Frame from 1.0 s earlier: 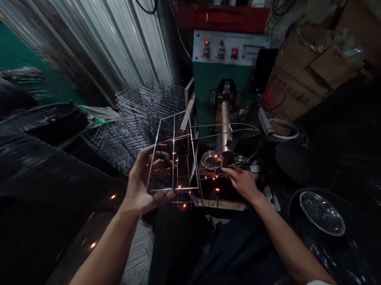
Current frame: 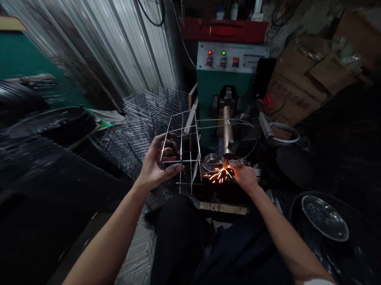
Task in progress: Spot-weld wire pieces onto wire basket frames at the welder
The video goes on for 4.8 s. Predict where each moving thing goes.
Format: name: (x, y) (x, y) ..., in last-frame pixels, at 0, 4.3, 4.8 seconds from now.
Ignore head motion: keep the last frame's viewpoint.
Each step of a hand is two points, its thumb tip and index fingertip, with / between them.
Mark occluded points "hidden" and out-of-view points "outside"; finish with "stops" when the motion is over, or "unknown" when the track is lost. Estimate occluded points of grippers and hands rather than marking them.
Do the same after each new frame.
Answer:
left hand: (182, 167)/(173, 136) (215, 239)/(203, 198) (215, 243)/(203, 199)

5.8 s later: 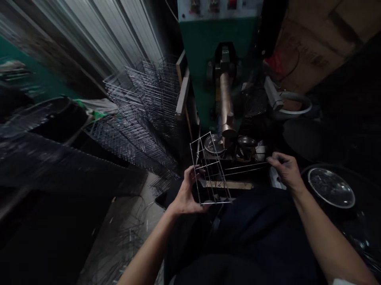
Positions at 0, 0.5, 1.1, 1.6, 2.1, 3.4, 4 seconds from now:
wire basket frame: (210, 170) (214, 164) (214, 159) (215, 155) (216, 153) (217, 164) (214, 179)
U-shaped wire hoop: (244, 166) (239, 161) (238, 156) (237, 152) (238, 151) (242, 164) (241, 166)
left hand: (210, 203)/(198, 167) (212, 192)/(203, 160) (212, 184)/(203, 154) (213, 178)/(206, 149) (214, 173)/(208, 147) (216, 185)/(208, 158) (212, 191)/(204, 167)
right hand: (268, 158)/(279, 167) (258, 151)/(266, 158) (253, 145)/(258, 151) (252, 142)/(258, 148) (252, 141)/(258, 146) unknown

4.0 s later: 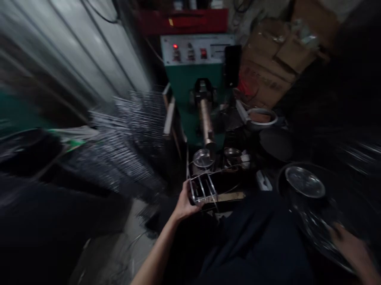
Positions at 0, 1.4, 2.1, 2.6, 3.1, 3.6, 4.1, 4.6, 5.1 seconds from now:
wire basket frame: (203, 189) (205, 179) (206, 175) (206, 174) (201, 202) (204, 190) (206, 178) (205, 174) (205, 173)
U-shaped wire hoop: hidden (222, 168) (224, 163) (223, 162) (224, 180) (222, 176) (220, 165) (219, 162) (220, 160)
left hand: (202, 202)/(192, 180) (204, 205)/(194, 177) (205, 199)/(194, 171) (205, 196)/(197, 170) (173, 214)/(181, 180) (208, 219)/(195, 189) (211, 202)/(196, 178) (210, 197)/(196, 173) (211, 197)/(198, 173)
right hand: (318, 222)/(325, 227) (235, 156)/(242, 162) (234, 152)/(238, 157) (234, 150)/(238, 155) (243, 185)/(241, 183) (235, 171)/(238, 173) (228, 155)/(235, 159) (228, 153)/(234, 156) (232, 153)/(236, 154)

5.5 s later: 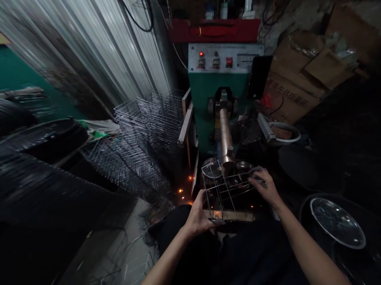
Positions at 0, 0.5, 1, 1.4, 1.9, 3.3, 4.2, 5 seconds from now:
wire basket frame: (218, 191) (216, 186) (217, 181) (217, 194) outside outside outside outside
left hand: (224, 224)/(211, 194) (221, 214)/(209, 187) (221, 208)/(210, 182) (224, 225)/(209, 197) outside/(184, 276) (209, 195)/(208, 197) (215, 192)/(214, 189) (213, 192)/(215, 190)
right hand: (249, 179)/(252, 182) (240, 174)/(246, 177) (240, 170)/(246, 174) (264, 179)/(263, 172) (259, 199)/(251, 193) (261, 222)/(248, 204) (246, 195)/(239, 189) (243, 192)/(238, 186)

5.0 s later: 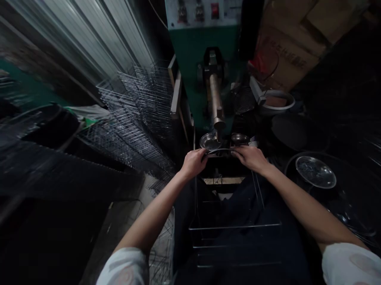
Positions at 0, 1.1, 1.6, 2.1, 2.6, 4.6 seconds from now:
wire basket frame: (233, 235) (237, 227) (238, 225) (238, 219) (237, 223) (216, 224)
left hand: (208, 155)/(210, 153) (210, 149)/(209, 154) stops
right hand: (234, 153)/(230, 149) (232, 148)/(231, 148) (230, 145)/(229, 146) (229, 144)/(228, 146) (229, 144)/(227, 145) (250, 159)/(244, 164)

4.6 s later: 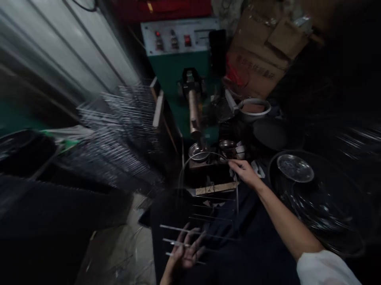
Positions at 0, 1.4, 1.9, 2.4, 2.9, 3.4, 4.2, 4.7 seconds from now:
wire basket frame: (199, 234) (179, 200) (169, 221) (171, 219) (185, 186) (178, 175) (176, 170) (174, 165)
small wire piece: hidden hidden (291, 199) (292, 196) (222, 164) (204, 156) (202, 151) (203, 148)
right hand: (227, 163)/(225, 169) (293, 168)/(300, 165) (285, 198)/(287, 198) (285, 198)/(287, 195) (229, 169)/(223, 166) (208, 162)/(201, 161) (205, 156)/(198, 155) (204, 150)/(203, 150)

